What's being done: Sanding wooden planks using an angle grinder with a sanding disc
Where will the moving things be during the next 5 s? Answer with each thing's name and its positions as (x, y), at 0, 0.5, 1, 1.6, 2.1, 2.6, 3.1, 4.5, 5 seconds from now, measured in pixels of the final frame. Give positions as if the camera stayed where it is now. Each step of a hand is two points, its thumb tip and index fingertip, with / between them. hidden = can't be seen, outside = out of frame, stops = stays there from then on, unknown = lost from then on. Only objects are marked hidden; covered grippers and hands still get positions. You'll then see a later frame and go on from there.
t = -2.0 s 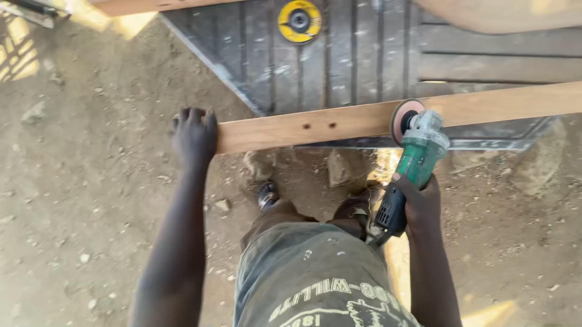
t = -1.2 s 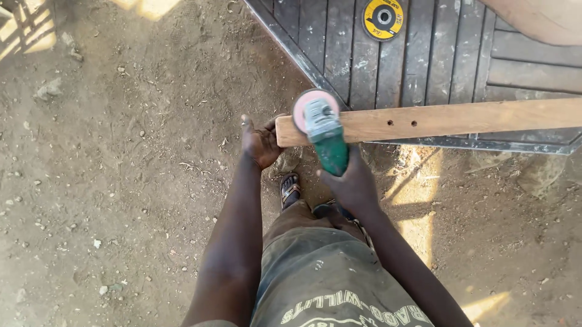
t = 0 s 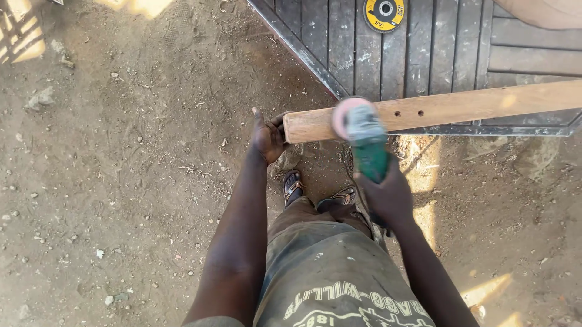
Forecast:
green angle grinder with sanding disc: (366, 145) (344, 148) (435, 162) (338, 164) (441, 148) (367, 123) (483, 130) (492, 120) (556, 136)
long straight wooden plank: (464, 106) (454, 106) (468, 103) (464, 103) (476, 101) (480, 98) (454, 101) (537, 94) (519, 97)
left hand: (253, 112)/(292, 113) (252, 111)/(292, 112) (254, 109)/(291, 114) (263, 107)/(289, 113) (280, 109)/(291, 112) (278, 104)/(293, 112) (294, 96)/(293, 112) (367, 78)/(351, 91) (364, 77)/(352, 86)
right hand: (353, 175)/(381, 156) (335, 180)/(360, 157) (416, 174)/(444, 170) (340, 194)/(359, 164) (421, 166)/(448, 159) (368, 153)/(385, 129) (461, 143)/(485, 144) (487, 146)/(502, 132) (541, 149)/(562, 145)

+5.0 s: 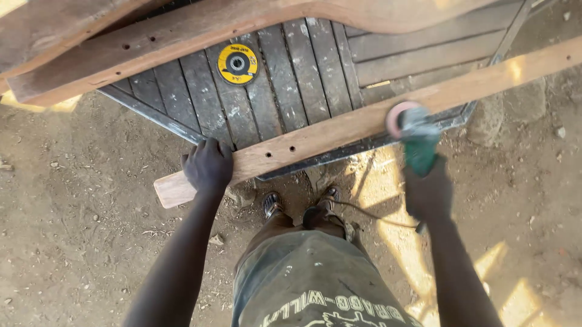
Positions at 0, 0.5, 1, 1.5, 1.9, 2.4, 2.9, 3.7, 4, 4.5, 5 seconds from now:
green angle grinder with sanding disc: (419, 150) (310, 180) (425, 161) (297, 179) (433, 114) (567, 87) (436, 123) (438, 132) (498, 121) (471, 133) (360, 173)
long straight wooden plank: (377, 119) (390, 115) (386, 117) (388, 115) (383, 115) (441, 97) (448, 94) (448, 95) (440, 98) (431, 103) (410, 109)
left hand: (223, 142)/(218, 151) (222, 140)/(218, 146) (163, 165)/(166, 174) (161, 167)/(165, 174) (267, 132)/(255, 129) (345, 108)/(334, 116) (347, 105)/(338, 115) (346, 107)/(336, 116) (344, 107)/(335, 117) (340, 103)/(334, 116) (198, 156)/(188, 164)
right hand: (407, 168)/(430, 156) (310, 208)/(333, 182) (409, 172)/(434, 171) (307, 207)/(321, 173) (428, 141)/(445, 122) (548, 101)/(565, 102) (449, 150)/(456, 124) (451, 158)/(456, 134) (492, 144)/(510, 130) (463, 155)/(482, 144) (364, 205)/(379, 176)

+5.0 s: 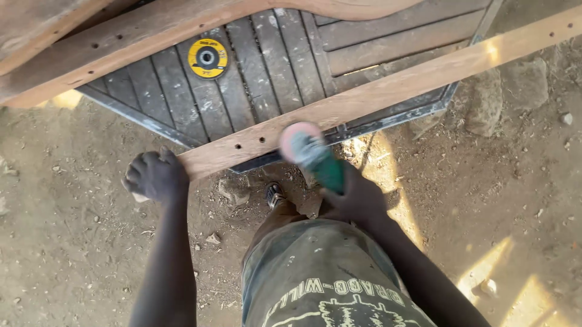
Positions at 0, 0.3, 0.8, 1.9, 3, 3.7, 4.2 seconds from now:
green angle grinder with sanding disc: (318, 160) (423, 136) (268, 159) (530, 60) (411, 105) (428, 74) (545, 55)
long straight wooden plank: (377, 95) (368, 99) (363, 100) (367, 98) (347, 94) (340, 94) (338, 97)
left hand: (164, 149)/(157, 158) (139, 165)/(127, 167) (131, 170)/(139, 171) (421, 98)/(418, 65) (319, 76)/(315, 74) (316, 74)/(314, 73) (312, 76)/(310, 80)
right hand: (320, 191)/(340, 162) (404, 152)/(431, 148) (279, 185)/(290, 148) (522, 88)/(545, 76) (419, 129)/(434, 112) (431, 103)/(448, 81) (532, 77)/(550, 74)

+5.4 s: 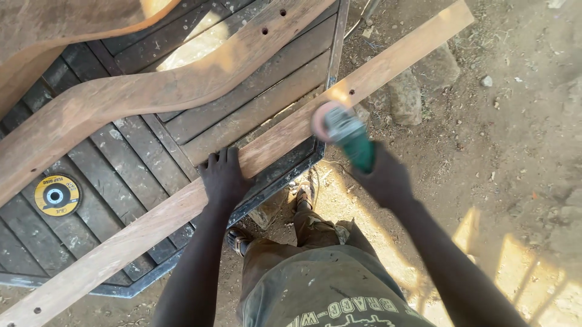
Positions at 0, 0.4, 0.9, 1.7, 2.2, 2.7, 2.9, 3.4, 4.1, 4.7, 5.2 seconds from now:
green angle grinder with sanding disc: (349, 135) (360, 135) (321, 135) (432, 103) (366, 135) (477, 95) (441, 109) (383, 141) (389, 138) (484, 102) (370, 134)
long straight wooden plank: (195, 197) (150, 233) (147, 232) (185, 208) (201, 200) (207, 197) stops
left hand: (254, 180)/(238, 153) (208, 222)/(190, 190) (192, 184)/(185, 195) (256, 183)/(246, 156) (272, 181)/(259, 148) (269, 161)/(255, 157) (269, 164)/(254, 155) (262, 154)/(252, 159) (264, 154)/(249, 160) stops
right hand: (347, 170)/(368, 148) (361, 164)/(381, 145) (321, 170)/(341, 147) (419, 119)/(442, 117) (368, 168)/(387, 145) (462, 105)/(480, 105) (430, 133)/(452, 126) (389, 173)/(404, 144) (392, 167)/(411, 146) (473, 107)/(493, 114) (384, 164)/(392, 137)

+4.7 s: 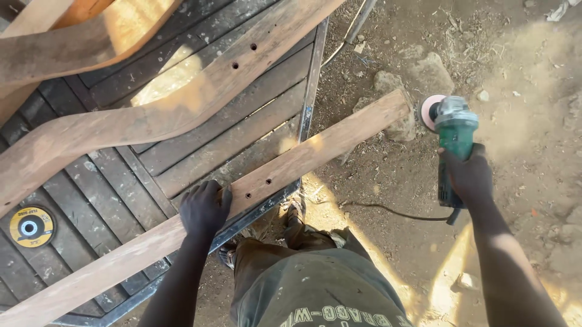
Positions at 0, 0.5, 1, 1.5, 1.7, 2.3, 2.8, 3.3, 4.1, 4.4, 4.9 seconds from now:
green angle grinder with sanding disc: (455, 141) (337, 170) (453, 125) (372, 146) (444, 126) (354, 181) (445, 140) (301, 184) (199, 226) (120, 286) (276, 216)
long straight wooden plank: (168, 235) (170, 235) (166, 236) (172, 232) (170, 234) (170, 234) (167, 235) (146, 248) (103, 272) (100, 270) (132, 258)
left hand: (230, 186)/(218, 193) (229, 184)/(216, 193) (227, 186)/(218, 195) (226, 183)/(217, 195) (227, 185)/(217, 195) (225, 184)/(215, 195) (220, 184)/(215, 193) (183, 201)/(181, 207) (103, 300)/(62, 269) (64, 314)/(36, 284) (104, 303)/(80, 275)
right hand: (443, 146)/(465, 152) (349, 203)/(360, 174) (439, 135)/(459, 137) (374, 177)/(392, 152) (431, 142)/(456, 135) (361, 208)/(374, 180) (430, 153)/(455, 155) (316, 215)/(325, 185) (196, 259)/(224, 229) (131, 316)/(152, 272) (263, 236)/(292, 225)

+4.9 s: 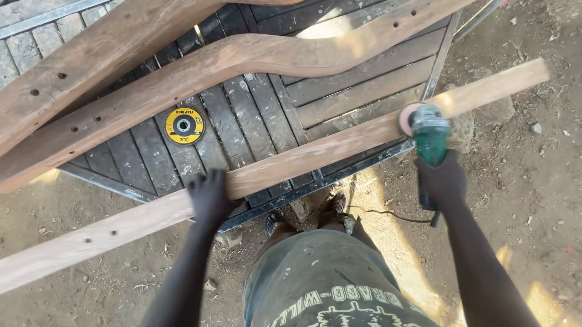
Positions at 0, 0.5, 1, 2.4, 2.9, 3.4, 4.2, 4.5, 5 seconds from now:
green angle grinder with sanding disc: (429, 145) (321, 173) (390, 154) (167, 250) (314, 194) (393, 245) (228, 242) (289, 208) (259, 215)
long straight wooden plank: (268, 171) (277, 174) (340, 146) (297, 173) (272, 183) (318, 147) (329, 140) (333, 137) (316, 146)
left hand: (238, 205)/(225, 175) (202, 229)/(183, 196) (262, 204)/(244, 177) (87, 271)/(134, 235) (132, 243)/(138, 233) (131, 228)/(146, 239) (124, 231)/(140, 235) (127, 232)/(142, 237) (121, 235)/(136, 241)
right hand: (416, 161)/(439, 158) (327, 202)/(344, 174) (381, 179)/(402, 165) (183, 275)/(194, 236) (311, 218)/(332, 208) (394, 242)/(383, 238) (232, 275)/(252, 237) (285, 241)/(308, 214) (259, 247)/(280, 219)

